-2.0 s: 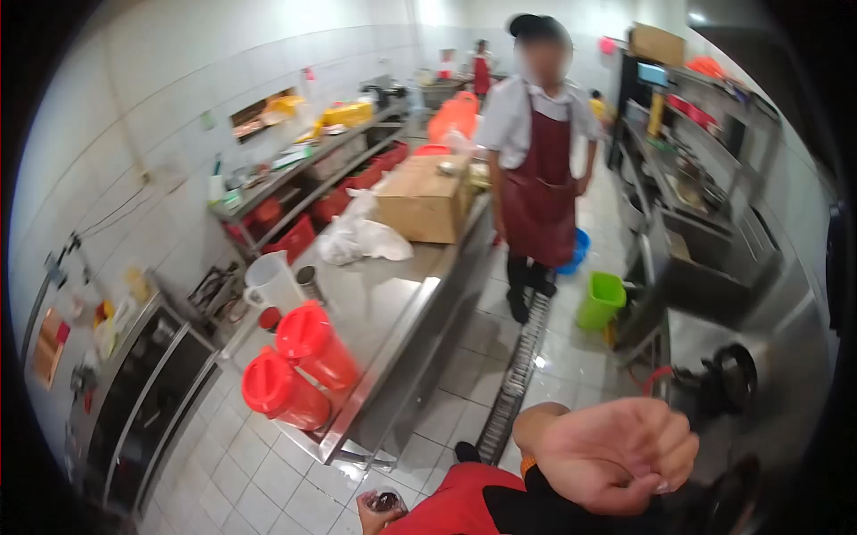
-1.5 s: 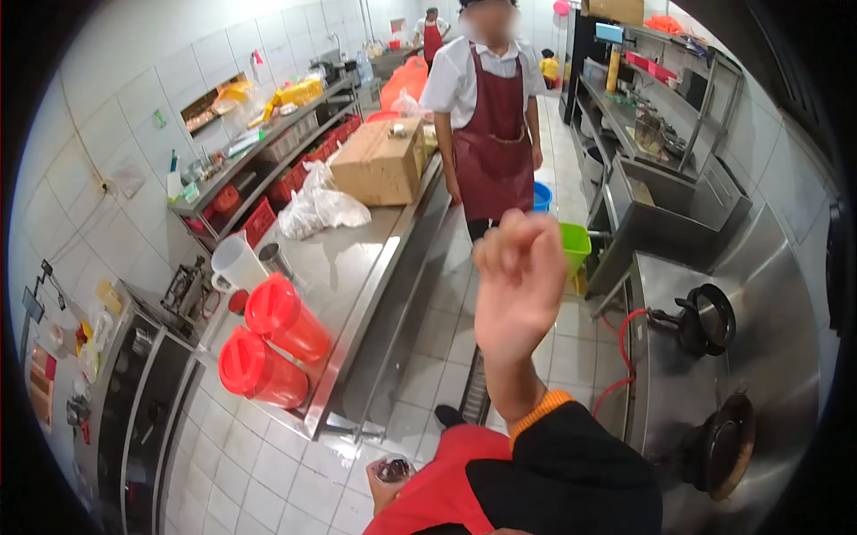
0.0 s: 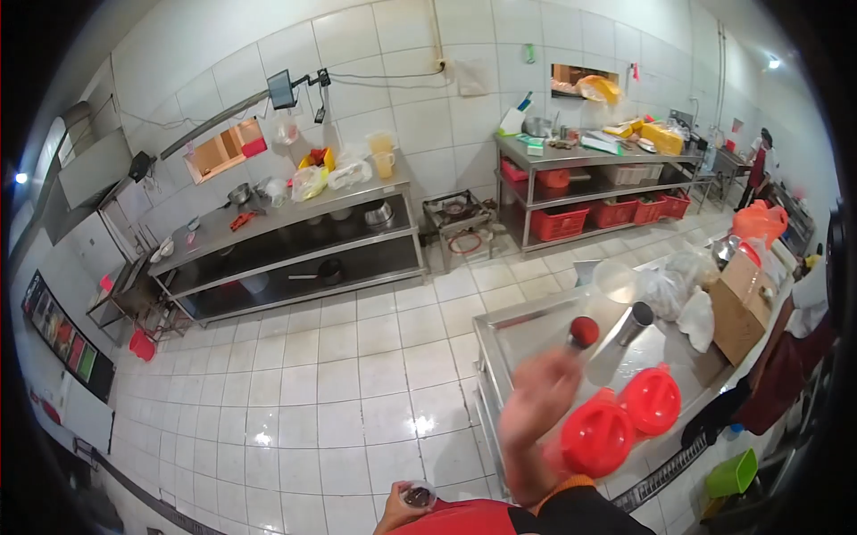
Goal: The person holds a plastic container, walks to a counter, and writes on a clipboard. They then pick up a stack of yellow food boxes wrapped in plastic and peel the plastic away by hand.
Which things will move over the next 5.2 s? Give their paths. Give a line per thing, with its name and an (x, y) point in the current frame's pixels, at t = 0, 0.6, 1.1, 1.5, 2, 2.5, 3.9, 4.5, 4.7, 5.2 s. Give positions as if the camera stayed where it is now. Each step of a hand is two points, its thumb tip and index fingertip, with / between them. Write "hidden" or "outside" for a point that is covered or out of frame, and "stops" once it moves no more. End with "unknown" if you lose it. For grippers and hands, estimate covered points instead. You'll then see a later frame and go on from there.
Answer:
clear plastic container of dark packets: (418, 496) (393, 400) (423, 323) (441, 265) (509, 219) (548, 171) (621, 132) (619, 127) (614, 130) (602, 138)
black smartphone: hidden hidden hidden hidden (625, 146) (625, 146) (625, 146) (623, 142) (624, 140) (617, 130)
left hand: (431, 504)/(406, 480) (399, 410)/(396, 385) (423, 329)/(430, 311) (442, 269)/(445, 258) (510, 222)/(513, 214) (548, 174)/(552, 168) (627, 135)/(618, 130) (625, 130)/(614, 123) (618, 133)/(609, 126) (605, 142)/(595, 133)
right hand: (543, 372)/(540, 359) (362, 225)/(363, 221) (415, 156)/(424, 154) (476, 173)/(475, 174) (499, 342)/(496, 348) (642, 210)/(644, 213) (630, 148)/(629, 148) (630, 150)/(629, 145) (629, 147)/(628, 142) (603, 143)/(601, 142)

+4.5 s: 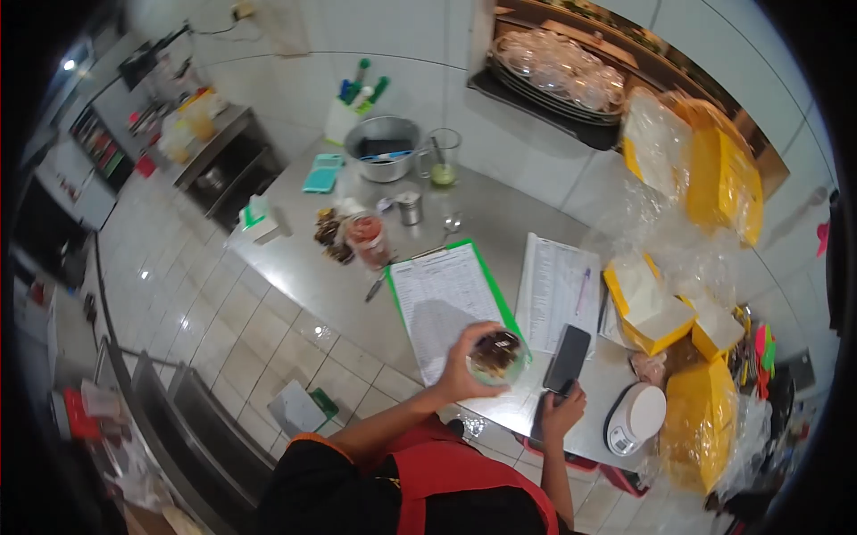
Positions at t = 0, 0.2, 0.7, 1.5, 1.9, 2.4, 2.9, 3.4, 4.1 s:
clear plastic container of dark packets: (495, 357) (401, 353) (325, 330) (271, 274) (268, 274) (279, 281) (256, 279) (265, 269) (236, 279)
small dark brown sauce packet: hidden hidden hidden (329, 231) (304, 261) stops
left hand: (506, 384)/(493, 326) (429, 372)/(385, 327) (340, 343)/(320, 300) (284, 288)/(261, 253) (284, 287)/(258, 254) (295, 295)/(268, 260) (278, 291)/(239, 261) (264, 274)/(241, 260) (252, 288)/(221, 256)
right hand: (551, 392)/(578, 378) (559, 387)/(582, 372) (334, 339)/(327, 332) (327, 228)/(333, 225) (353, 247)/(354, 243) (304, 245)/(304, 242) (320, 271)/(321, 254) (151, 177)/(160, 166) (277, 188)/(275, 165)

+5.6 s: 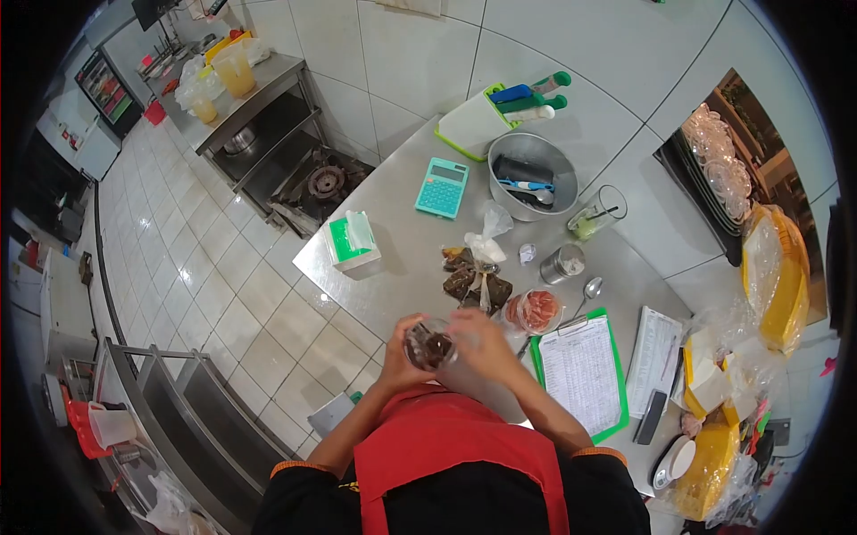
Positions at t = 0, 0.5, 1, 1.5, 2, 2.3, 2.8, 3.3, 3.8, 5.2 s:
clear plastic container of dark packets: (430, 345) (410, 317) (404, 304) (406, 305) (401, 305) (407, 305) (405, 304) (401, 302) (422, 281) (431, 276)
dark pen: (519, 355) (519, 355) (519, 355) (519, 355) (519, 355) (519, 355) (519, 355) (519, 355) (519, 355) (590, 419)
small dark brown sauce packet: (461, 282) (464, 291) (467, 300) (470, 308) (404, 298) hidden hidden hidden hidden hidden
small dark brown sauce packet: (495, 292) (495, 292) (495, 292) (495, 292) (495, 292) (497, 287) (472, 327) (412, 302) hidden hidden
left hand: (442, 362)/(420, 315) (425, 334)/(393, 287) (415, 327)/(385, 270) (414, 326)/(405, 288) (414, 326)/(392, 283) (414, 327)/(411, 296) (389, 325)/(385, 293) (404, 331)/(404, 288) (447, 295)/(438, 259) (537, 407)/(545, 395)
right hand: (458, 339)/(453, 330) (455, 290)/(456, 280) (450, 258)/(451, 246) (479, 318)/(483, 309) (422, 299)/(424, 282) (487, 302)/(495, 285) (471, 338)/(482, 321) (411, 320)/(417, 302) (461, 342)/(464, 326) (581, 400)/(580, 399)

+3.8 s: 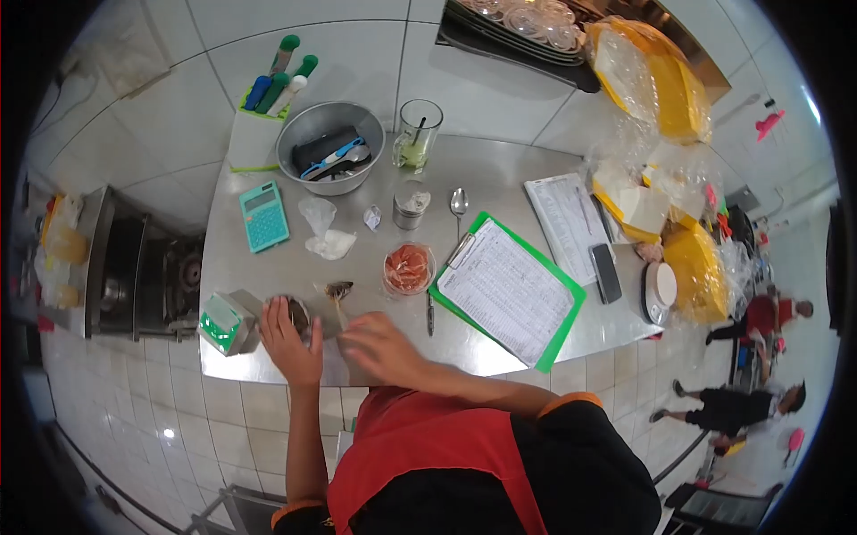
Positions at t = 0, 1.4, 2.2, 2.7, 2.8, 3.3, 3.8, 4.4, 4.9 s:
dark pen: (430, 313) (543, 319) (569, 322) (573, 322) (572, 323) (572, 323) (570, 325) (570, 321) (567, 253)
left hand: (316, 318)/(284, 295) (482, 345)/(481, 330) (497, 353)/(486, 336) (496, 353)/(485, 335) (496, 353)/(485, 335) (499, 352)/(490, 340) (499, 352)/(490, 340) (499, 351)/(490, 341) (513, 350)/(490, 325)
right hand: (356, 351)/(348, 336) (520, 310)/(518, 311) (549, 310)/(554, 310) (552, 310)/(560, 310) (552, 310)/(559, 311) (552, 309)/(559, 311) (551, 310)/(558, 311) (554, 305)/(560, 307) (578, 274)/(577, 274)

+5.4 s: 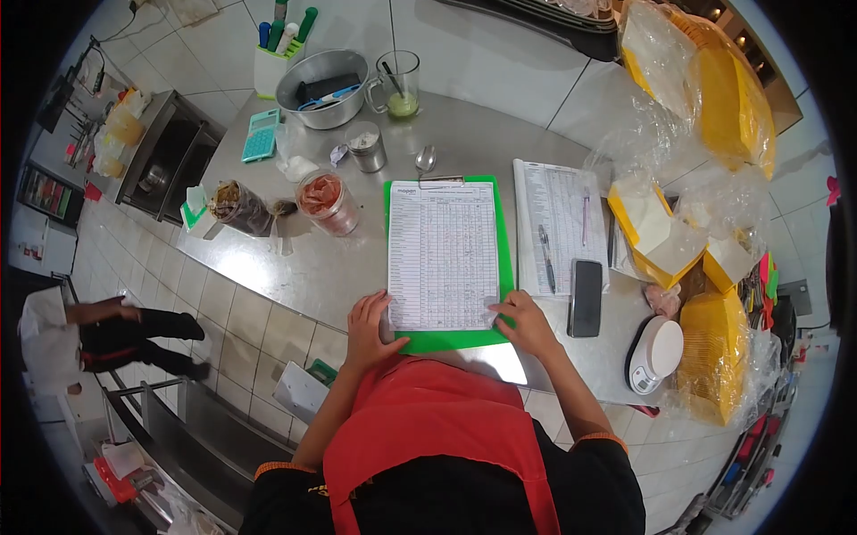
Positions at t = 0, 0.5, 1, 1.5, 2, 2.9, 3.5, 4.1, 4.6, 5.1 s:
large plastic-wrapped stack of flat yellow boxes: (714, 356) (714, 356) (714, 356) (714, 356) (714, 356) (714, 356) (714, 356) (721, 357) (737, 371) (760, 392)
left hand: (407, 335)/(387, 293) (405, 332)/(384, 292) (404, 331)/(389, 293) (404, 314)/(399, 285) (401, 309)/(396, 289) (436, 321)/(442, 304) (656, 342)/(668, 328) (703, 330)/(710, 309) unknown
right hand: (501, 318)/(495, 307) (503, 211)/(503, 207) (500, 229)/(496, 208) (462, 212)/(461, 201) (494, 194)/(505, 176) (501, 393)/(499, 388) (736, 423)/(739, 436) (725, 403)/(727, 404) unknown

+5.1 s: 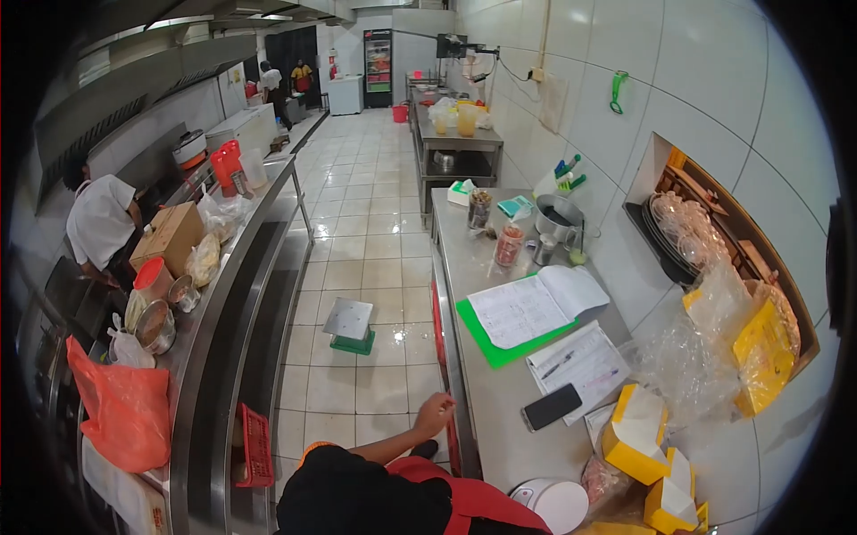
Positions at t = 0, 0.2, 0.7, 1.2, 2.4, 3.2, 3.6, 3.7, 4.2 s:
yellow and white food boxes in loose clear plastic: (743, 334) (743, 334) (746, 327) (743, 331) (745, 318) (744, 329) (733, 313) (730, 311) (741, 318)
left hand: (446, 407)/(447, 399) (423, 424)/(421, 416) (371, 443)/(364, 441) (384, 447)/(380, 447) (382, 447)/(382, 446) (439, 370)/(442, 364) (385, 412)/(384, 410) (382, 406)/(380, 405) (409, 385)/(406, 384)
right hand: (681, 527)/(685, 522) (670, 492)/(674, 487) (744, 397)/(760, 369) (745, 381)/(751, 365) (768, 365)/(779, 345) (764, 367)/(775, 353) (641, 313)/(651, 292) (669, 306)/(689, 281) (717, 310)/(722, 299)

